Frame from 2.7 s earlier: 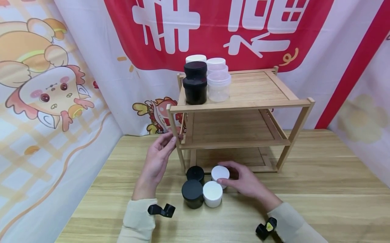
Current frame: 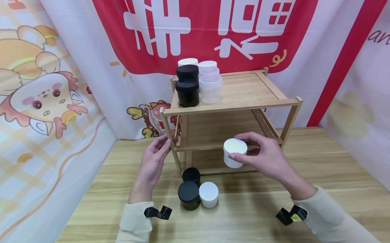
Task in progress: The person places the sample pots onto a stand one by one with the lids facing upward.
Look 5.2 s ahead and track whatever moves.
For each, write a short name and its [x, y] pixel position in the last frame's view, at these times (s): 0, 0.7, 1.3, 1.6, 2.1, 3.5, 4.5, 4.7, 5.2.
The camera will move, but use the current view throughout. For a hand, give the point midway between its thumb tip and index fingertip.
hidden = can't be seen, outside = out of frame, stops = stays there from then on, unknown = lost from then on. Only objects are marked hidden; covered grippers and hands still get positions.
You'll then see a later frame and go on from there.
white sample pot: [235, 153] [238, 146] [241, 138] [242, 135] [240, 127] [230, 80] [231, 83] stops
right hand: [230, 146] [234, 139] [236, 131] [237, 127] [234, 119] [226, 69] [225, 73] stops

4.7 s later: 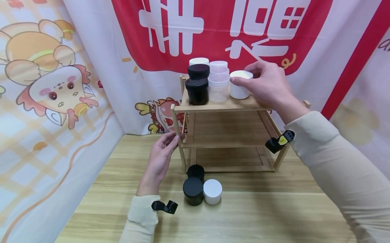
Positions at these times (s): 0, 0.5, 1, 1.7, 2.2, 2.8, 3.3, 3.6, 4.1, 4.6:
white sample pot: [241, 84] [241, 85] [241, 83] [239, 80] [238, 78] [238, 74] stops
right hand: [236, 75] [236, 75] [236, 74] [234, 72] [233, 71] [235, 70] [234, 71] [233, 72] [234, 73] [247, 71]

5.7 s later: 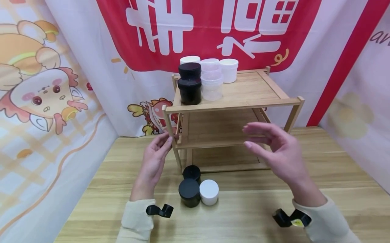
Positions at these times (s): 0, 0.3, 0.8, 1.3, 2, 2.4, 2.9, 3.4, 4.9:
right hand: [244, 134] [241, 150] [236, 155] [229, 161] [219, 180] [216, 186] [213, 193] [209, 192] [208, 189]

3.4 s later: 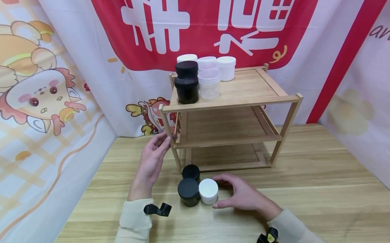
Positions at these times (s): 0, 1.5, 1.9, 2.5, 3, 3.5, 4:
white sample pot: [208, 191] [210, 190] [212, 187] [220, 177] [227, 170] [232, 166] [238, 162]
right hand: [208, 191] [207, 189] [209, 185] [217, 175] [224, 168] [230, 162] [235, 159]

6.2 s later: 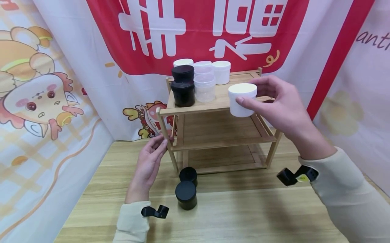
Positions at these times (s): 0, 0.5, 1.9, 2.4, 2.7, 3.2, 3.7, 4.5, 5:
white sample pot: [243, 100] [237, 90] [227, 82] [227, 82] [227, 81] stops
right hand: [240, 91] [235, 81] [226, 78] [225, 79] [226, 79] [224, 79] [223, 78] [223, 78] [235, 76]

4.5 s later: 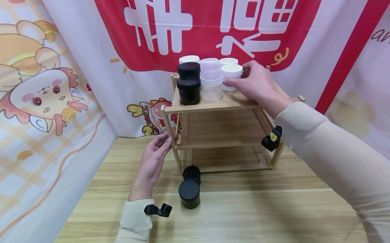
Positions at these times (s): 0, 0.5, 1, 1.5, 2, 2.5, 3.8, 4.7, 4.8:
right hand: [230, 76] [243, 74] [262, 80] [262, 112] [234, 143] [227, 154] [191, 185] [187, 191] [187, 191]

